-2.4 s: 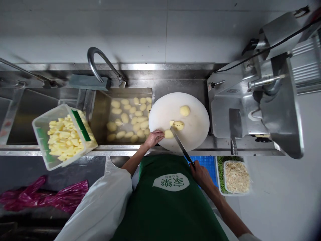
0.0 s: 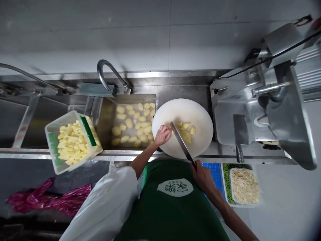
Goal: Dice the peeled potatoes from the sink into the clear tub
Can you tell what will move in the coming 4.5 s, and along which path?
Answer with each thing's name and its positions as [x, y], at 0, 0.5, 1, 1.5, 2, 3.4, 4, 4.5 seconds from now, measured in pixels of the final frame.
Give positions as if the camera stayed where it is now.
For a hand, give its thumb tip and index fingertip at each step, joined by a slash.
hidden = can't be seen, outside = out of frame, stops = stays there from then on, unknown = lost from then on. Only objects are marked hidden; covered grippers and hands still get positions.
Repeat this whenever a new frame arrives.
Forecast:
steel cleaver with dark handle: [183, 145] [179, 142] [183, 140] [180, 143] [180, 148] [196, 146] [198, 144] [187, 138]
left hand: [171, 133]/[173, 132] [170, 131]/[172, 131] [174, 132]/[175, 131] [171, 132]/[173, 132] [185, 141]/[176, 137] [173, 133]/[173, 128] [173, 129]/[174, 125] [169, 127]/[170, 128]
right hand: [191, 165]/[192, 167] [185, 159]/[187, 162] [189, 156]/[191, 159] [184, 161]/[186, 164] [183, 158]/[184, 160] [202, 165]/[204, 169] [202, 163]/[203, 167] [193, 156]/[194, 158]

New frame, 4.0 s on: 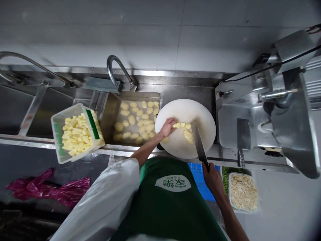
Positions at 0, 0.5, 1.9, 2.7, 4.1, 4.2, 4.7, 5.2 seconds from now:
steel cleaver with dark handle: [200, 145] [190, 138] [182, 148] [187, 152] [198, 162] [198, 164] [192, 162] [192, 162]
peeled potato wedge: [166, 140] [166, 140] [166, 137] [164, 139] [180, 140] [181, 141] hidden hidden
left hand: [176, 128]/[177, 125] [172, 126]/[173, 127] [165, 141]/[166, 138] [163, 139]/[168, 137] [177, 143]/[180, 141] [180, 143]/[182, 142] [178, 149]/[177, 149] [176, 150]/[174, 140]
right hand: [203, 164]/[204, 167] [194, 156]/[196, 159] [191, 168]/[193, 171] [198, 173]/[200, 176] [208, 185]/[211, 190] [208, 188]/[211, 191] [202, 185]/[203, 189] [203, 182]/[206, 186]

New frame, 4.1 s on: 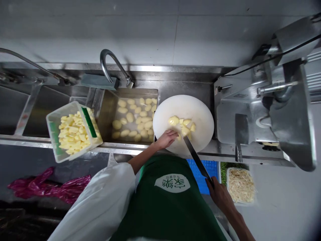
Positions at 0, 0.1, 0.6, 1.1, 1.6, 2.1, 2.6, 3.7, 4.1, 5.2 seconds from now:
steel cleaver with dark handle: [196, 158] [196, 159] [190, 158] [190, 158] [208, 150] [193, 145] [190, 146] [88, 140] [112, 128] hidden
bunch of cut potato chunks: [184, 126] [184, 126] [184, 126] [184, 126] [186, 128] [192, 127] [189, 126] [54, 131] [61, 136] hidden
left hand: [175, 139]/[178, 137] [178, 140]/[180, 138] [176, 145]/[175, 146] [174, 146]/[172, 137] [181, 140]/[184, 122] [195, 142]/[196, 128] [195, 140]/[195, 128] [83, 128]/[72, 123] [76, 131]/[77, 128] [138, 118]/[137, 117]
right hand: [206, 180]/[209, 184] [206, 182]/[208, 186] [199, 180]/[201, 183] [201, 177]/[203, 181] [212, 165]/[212, 172] [194, 154]/[195, 162] [190, 155]/[192, 161] [91, 145]/[102, 146] [118, 141]/[126, 145] unknown

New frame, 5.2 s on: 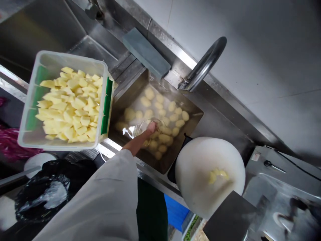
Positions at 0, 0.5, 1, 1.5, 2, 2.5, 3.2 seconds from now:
steel cleaver with dark handle: hidden hidden [218, 218] [230, 205] [220, 193] [232, 203] [192, 169]
small bunch of potato bits: [217, 175] [217, 175] [217, 175] [218, 174] [219, 170] [227, 175] [196, 156]

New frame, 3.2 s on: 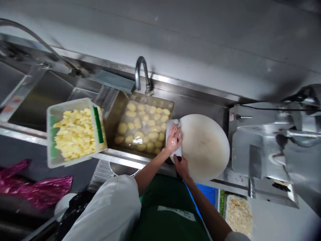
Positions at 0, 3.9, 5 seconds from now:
steel cleaver with dark handle: [174, 143] [206, 161] [213, 166]
peeled potato: hidden [151, 131] [208, 157]
peeled potato: hidden [148, 139] [193, 149]
left hand: [181, 135]/[181, 128] [154, 132]/[154, 128] [208, 158]/[208, 155]
right hand: [175, 155]/[175, 160] [201, 176]/[204, 183] [221, 184]/[217, 181]

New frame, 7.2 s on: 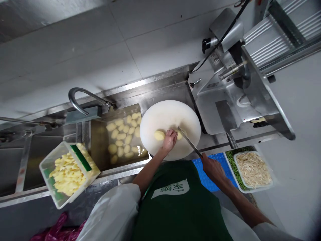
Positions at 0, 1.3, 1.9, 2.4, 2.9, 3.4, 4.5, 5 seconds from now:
steel cleaver with dark handle: [191, 143] [192, 147] [185, 143] [186, 147] [185, 147] [196, 141] [188, 142] [184, 151]
left hand: [178, 134]/[179, 135] [178, 133]/[175, 130] [176, 146]/[176, 142] [172, 143]/[173, 142] [171, 143]/[173, 143] [175, 136]/[182, 133] [168, 143]/[174, 140] [170, 149]/[169, 147]
right hand: [203, 159]/[201, 160] [197, 154]/[197, 158] [198, 155]/[198, 155] [202, 161]/[201, 161] [200, 158]/[200, 158] [206, 156]/[207, 157] [198, 157]/[199, 159] [197, 165]/[198, 168]

